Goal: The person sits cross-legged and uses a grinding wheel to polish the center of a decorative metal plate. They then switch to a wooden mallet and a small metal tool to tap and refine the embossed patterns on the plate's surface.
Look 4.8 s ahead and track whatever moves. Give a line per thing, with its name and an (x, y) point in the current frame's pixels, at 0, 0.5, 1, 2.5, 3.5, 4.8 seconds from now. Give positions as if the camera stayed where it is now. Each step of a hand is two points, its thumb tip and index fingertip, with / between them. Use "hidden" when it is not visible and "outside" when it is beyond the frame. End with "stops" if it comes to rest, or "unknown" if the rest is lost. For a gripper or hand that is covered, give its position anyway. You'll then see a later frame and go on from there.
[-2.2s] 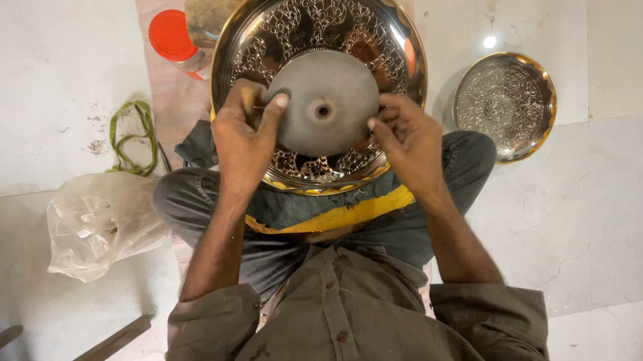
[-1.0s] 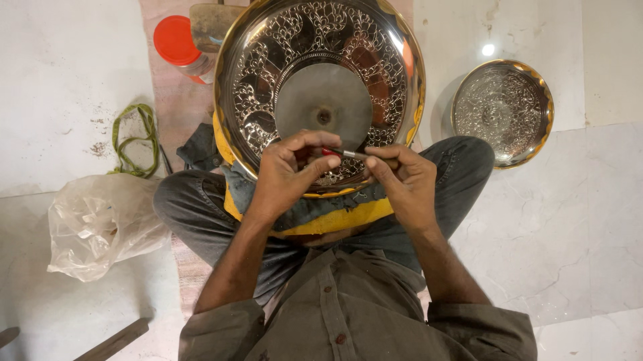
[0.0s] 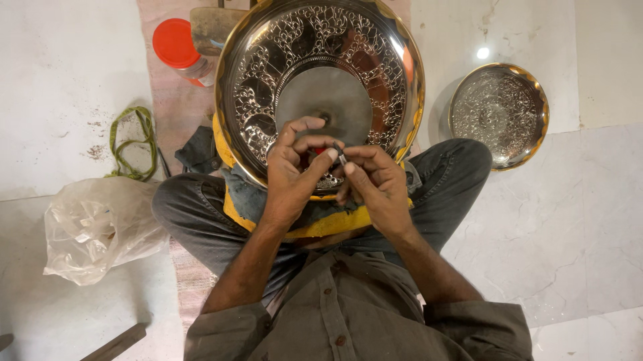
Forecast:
grey round grinding wheel: (323, 115) (325, 116) (319, 120) (312, 128) stops
small metal engraving chisel: (344, 161) (364, 113) (352, 113) (349, 134) (354, 136) (353, 140)
left hand: (330, 153)/(320, 124) (343, 155)/(324, 77) (335, 160)/(309, 87) (324, 163)/(297, 96) (329, 163)/(300, 96) (330, 161)/(300, 95)
right hand: (352, 169)/(344, 154) (364, 120)/(365, 102) (347, 120)/(349, 103) (344, 127)/(340, 113) (346, 129)/(341, 114) (346, 136)/(342, 121)

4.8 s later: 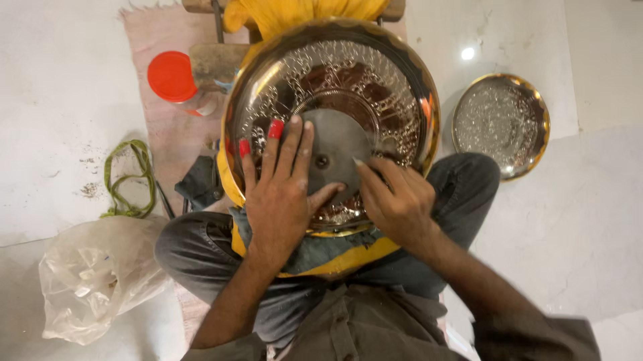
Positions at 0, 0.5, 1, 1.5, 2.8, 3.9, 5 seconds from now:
small metal engraving chisel: (364, 167) (345, 140) (364, 166) (349, 151) (367, 173) (362, 166) (351, 150)

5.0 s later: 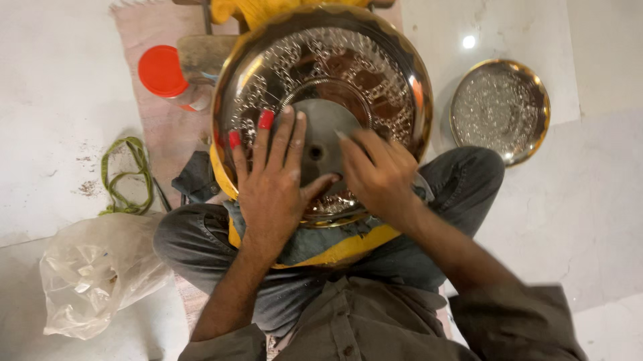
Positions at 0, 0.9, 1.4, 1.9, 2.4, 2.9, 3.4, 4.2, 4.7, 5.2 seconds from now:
small metal engraving chisel: (346, 140) (365, 154) (346, 127) (358, 145) (353, 140) (343, 131) (363, 155) (346, 131) (354, 143) (357, 142)

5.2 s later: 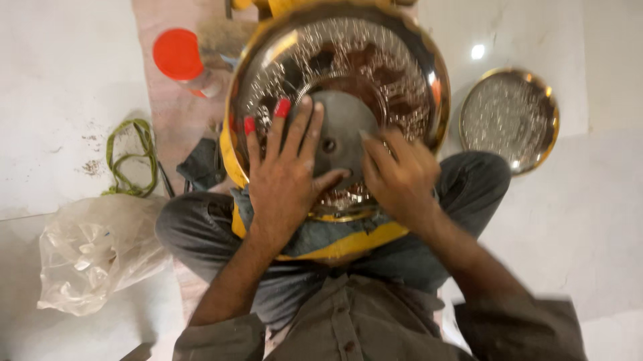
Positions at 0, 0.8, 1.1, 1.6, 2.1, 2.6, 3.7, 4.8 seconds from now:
small metal engraving chisel: (368, 139) (354, 116) (359, 126) (361, 129) (375, 149) (351, 117) (356, 123) (408, 184)
left hand: (344, 177)/(319, 106) (343, 179)/(316, 109) (345, 176)/(318, 106) (345, 179)/(317, 108) (344, 178)/(318, 107) (343, 177)/(314, 106) (343, 179)/(316, 108) (362, 192)/(319, 114)
right hand: (368, 145)/(363, 131) (357, 137)/(358, 126) (365, 147)/(363, 134) (361, 142)/(357, 125) (365, 146)/(364, 131) (358, 142)/(358, 130) (360, 141)/(359, 128) (399, 183)/(406, 178)

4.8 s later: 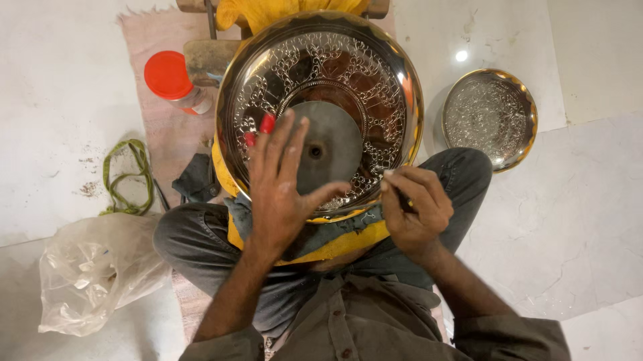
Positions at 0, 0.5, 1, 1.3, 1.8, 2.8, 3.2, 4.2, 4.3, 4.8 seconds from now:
small metal engraving chisel: (394, 183) (350, 184) (347, 191) (350, 186) (350, 184) (361, 138) (361, 139) (359, 139) (367, 155) (347, 121)
left hand: (351, 193)/(303, 121) (363, 185)/(354, 179) (330, 168)/(345, 168) (348, 189)/(355, 174) (349, 191)/(352, 177) (339, 176)/(329, 106) (340, 176)/(331, 108) (341, 174)/(329, 106) (342, 176)/(330, 107) (333, 174)/(328, 108)
right hand: (385, 182)/(391, 176) (365, 187)/(355, 183) (358, 191)/(350, 190) (358, 194)/(353, 186) (363, 188)/(351, 184) (362, 144)/(358, 131) (359, 147)/(357, 132) (354, 140)/(351, 130) (358, 142)/(356, 131) (353, 140)/(353, 126)

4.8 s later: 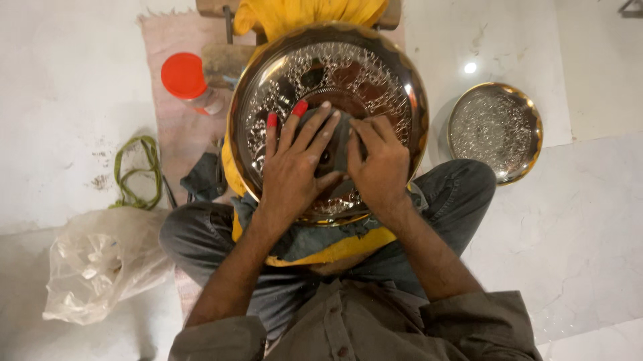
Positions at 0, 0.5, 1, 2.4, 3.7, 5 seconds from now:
small metal engraving chisel: (355, 127) (375, 159) (365, 146) (370, 156) (364, 150) (352, 131)

